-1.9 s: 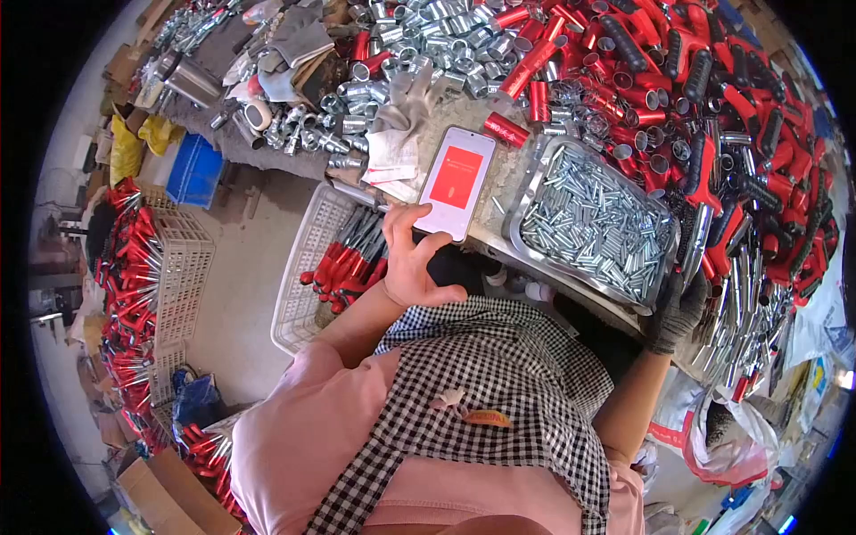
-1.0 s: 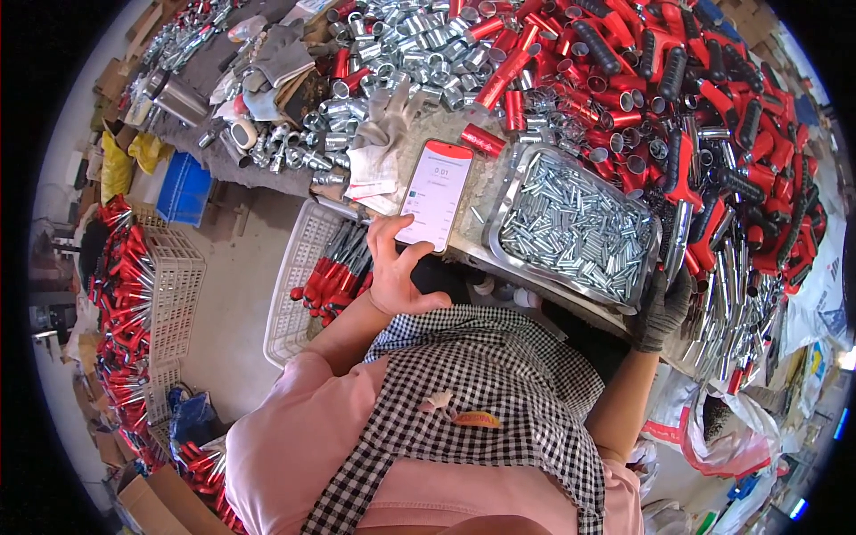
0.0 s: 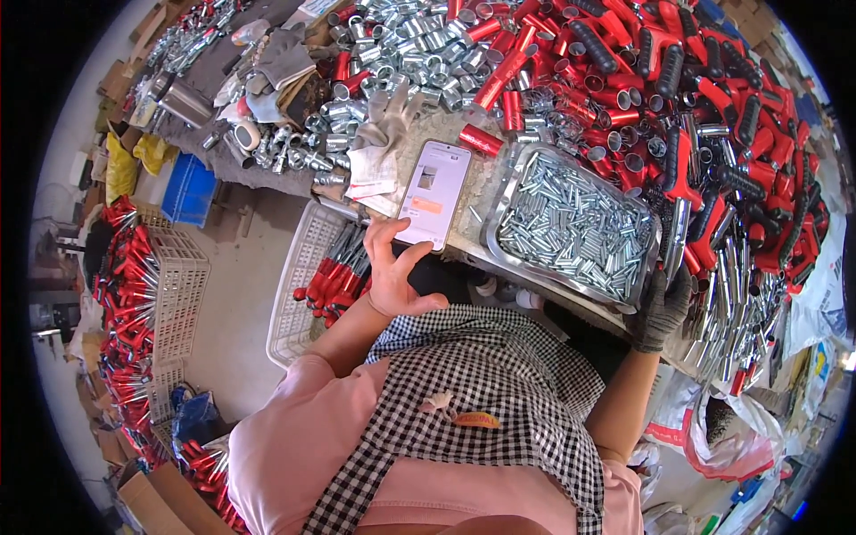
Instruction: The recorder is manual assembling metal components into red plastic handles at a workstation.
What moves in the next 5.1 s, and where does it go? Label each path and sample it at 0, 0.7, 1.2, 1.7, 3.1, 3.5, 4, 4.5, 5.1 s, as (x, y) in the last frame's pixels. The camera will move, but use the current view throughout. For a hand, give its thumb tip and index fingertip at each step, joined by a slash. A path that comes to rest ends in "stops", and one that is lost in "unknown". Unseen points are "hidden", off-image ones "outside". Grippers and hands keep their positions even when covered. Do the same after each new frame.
left hand: (450, 302)/(427, 245) (450, 301)/(427, 246) (451, 301)/(428, 244) (448, 284)/(420, 224) (461, 236)/(451, 176) (463, 243)/(446, 168) (444, 275)/(405, 215) (442, 280)/(409, 225) (444, 280)/(393, 216)

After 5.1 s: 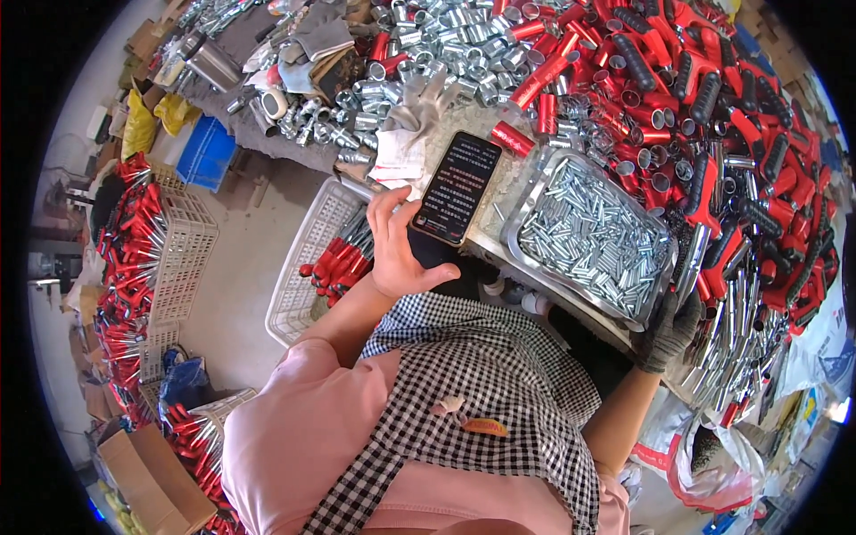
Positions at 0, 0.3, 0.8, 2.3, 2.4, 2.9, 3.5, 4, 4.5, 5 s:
smartphone: (457, 187) (457, 187) (460, 189) (313, 27) (317, 29) (313, 24) stops
slotted steel tube: (691, 265) (692, 262) (686, 268) (686, 274) (688, 277) (695, 265) (654, 307) (601, 290) (585, 307) (569, 302)
red metal sleeve: (511, 139) (511, 139) (511, 139) (511, 139) (511, 139) (511, 139) (516, 137) (581, 193) (584, 252) (584, 265)
left hand: (460, 272)/(417, 201) (470, 259)/(417, 194) (473, 241)/(421, 179) (322, 55)/(257, 47) (325, 58)/(262, 47) (433, 110)/(411, 73) (504, 137)/(523, 127) (580, 187)/(583, 155) (579, 247)/(595, 218) (579, 255)/(593, 222)
right hand: (672, 295)/(687, 285) (674, 292)/(687, 282) (673, 293)/(683, 281) (673, 293)/(687, 286) (676, 296)/(684, 286) (673, 292)/(690, 283) (646, 356)/(647, 320) (597, 347)/(598, 306) (578, 360)/(582, 311) (548, 342)/(547, 304)

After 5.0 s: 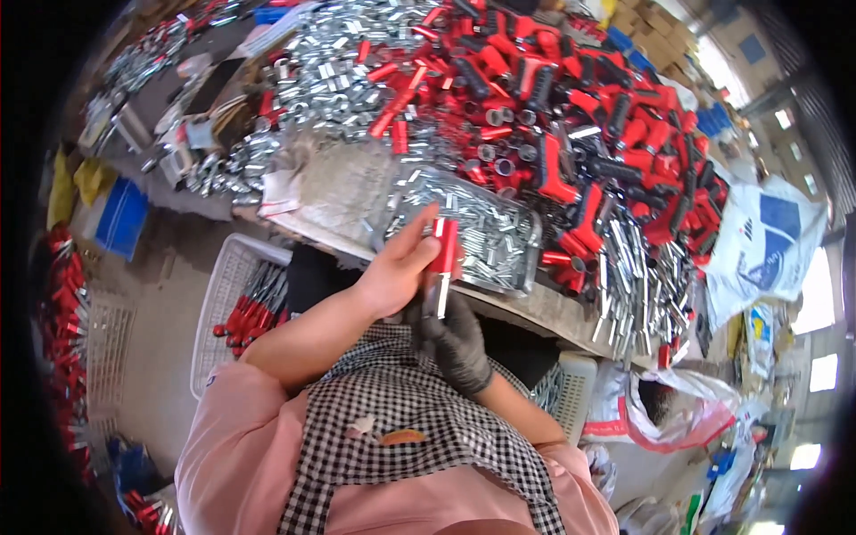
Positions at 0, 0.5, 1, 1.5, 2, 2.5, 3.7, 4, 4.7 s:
slotted steel tube: (437, 284) (415, 341) (414, 349) (394, 312) (392, 313) (389, 314) (425, 275) (370, 280) hidden
red metal sleeve: (441, 247) (423, 295) (432, 301) (417, 298) (420, 328) (405, 308) (392, 262) (408, 289) (418, 356)
red and black pistol-grip handle: (554, 171) (554, 171) (554, 171) (554, 171) (554, 171) (554, 171) (541, 293) (506, 303) (500, 340)
left hand: (432, 238)/(443, 213) (432, 303)/(441, 300) (447, 331)/(441, 329) (424, 328)/(413, 315) (425, 356)/(414, 332) (416, 334)/(403, 314) (374, 270)/(373, 257) (381, 290)/(380, 277) (398, 388)/(395, 367)
right hand: (426, 321)/(422, 293) (437, 369)/(431, 348) (511, 220)/(534, 219) (541, 210)/(551, 198) (454, 334)/(447, 322) (490, 204)/(511, 148) (528, 319)/(524, 266) (492, 330)/(485, 288) (478, 376)/(452, 363)

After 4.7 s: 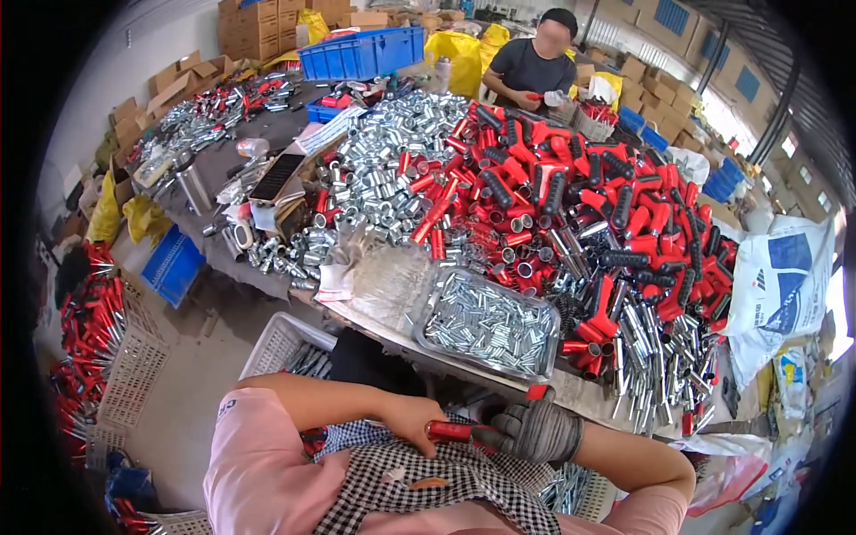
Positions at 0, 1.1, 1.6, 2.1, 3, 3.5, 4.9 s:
slotted steel tube: hidden (416, 367) (417, 415) hidden hidden hidden hidden
red metal sleeve: (449, 431) (458, 388) (442, 423) stops
red and black pistol-grip handle: (524, 419) (503, 423) (491, 436) (481, 441) stops
left hand: (429, 458)/(428, 441) (441, 379)/(445, 367) (412, 440)/(406, 420) (419, 443)/(416, 426) (428, 438)/(423, 424) stops
right hand: (503, 447)/(480, 436) (503, 408)/(480, 407) (481, 443)/(472, 423) (475, 455)/(460, 419) (475, 450)/(464, 419) stops

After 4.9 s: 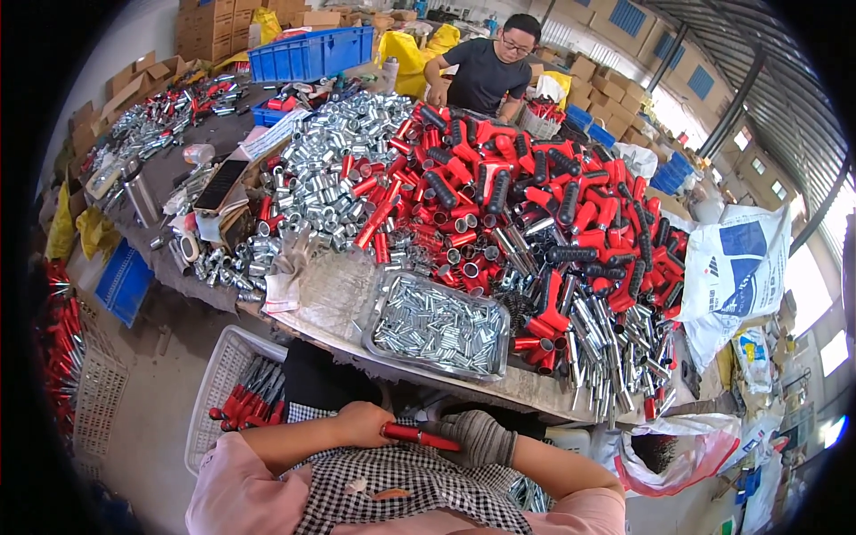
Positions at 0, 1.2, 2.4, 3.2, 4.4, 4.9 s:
slotted steel tube: hidden hidden (366, 417) (364, 410) (288, 333) (280, 367)
red metal sleeve: (401, 432) (399, 429) (404, 426) (388, 416) (331, 395) (281, 409)
red and black pistol-grip handle: (441, 443) (439, 438) (447, 430) (431, 422) (362, 434) (280, 425)
left hand: (395, 444)/(385, 432) (392, 439)/(381, 429) (386, 428)/(378, 423) (368, 425)/(361, 414) (292, 319)/(288, 342) (286, 401)/(283, 405)
right hand: (443, 456)/(423, 429) (439, 452)/(422, 428) (440, 446)/(429, 426) (426, 437)/(416, 414) (359, 442)/(355, 384) (338, 399)/(317, 363)

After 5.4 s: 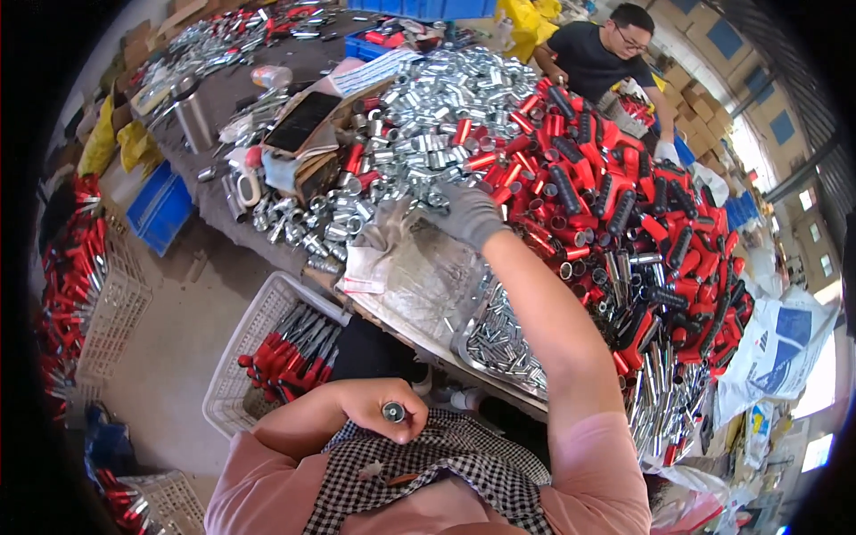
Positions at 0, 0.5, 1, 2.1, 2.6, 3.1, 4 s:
slotted steel tube: (393, 412) (413, 422) (462, 420) (462, 439) (472, 427) (462, 437) (475, 443)
red and black pistol-grip handle: (375, 450) (391, 453) (405, 455) hidden hidden hidden hidden
silver threaded collar: hidden hidden (537, 406) hidden (507, 421) (492, 437) (518, 444)
short steel nozzle tube: hidden hidden hidden hidden (532, 410) (508, 430) (534, 440)
left hand: (406, 450)/(411, 441) (436, 456)/(435, 445) (489, 442)/(478, 440) (487, 454)/(480, 452) (492, 445)/(488, 443) (481, 456)/(465, 446) (479, 467)/(471, 450)
right hand: (426, 217)/(442, 188) (453, 209)/(453, 192) (544, 389)/(520, 380) (619, 284)/(623, 282) (513, 431)/(511, 407) (486, 450)/(482, 433) (515, 457)/(505, 426)

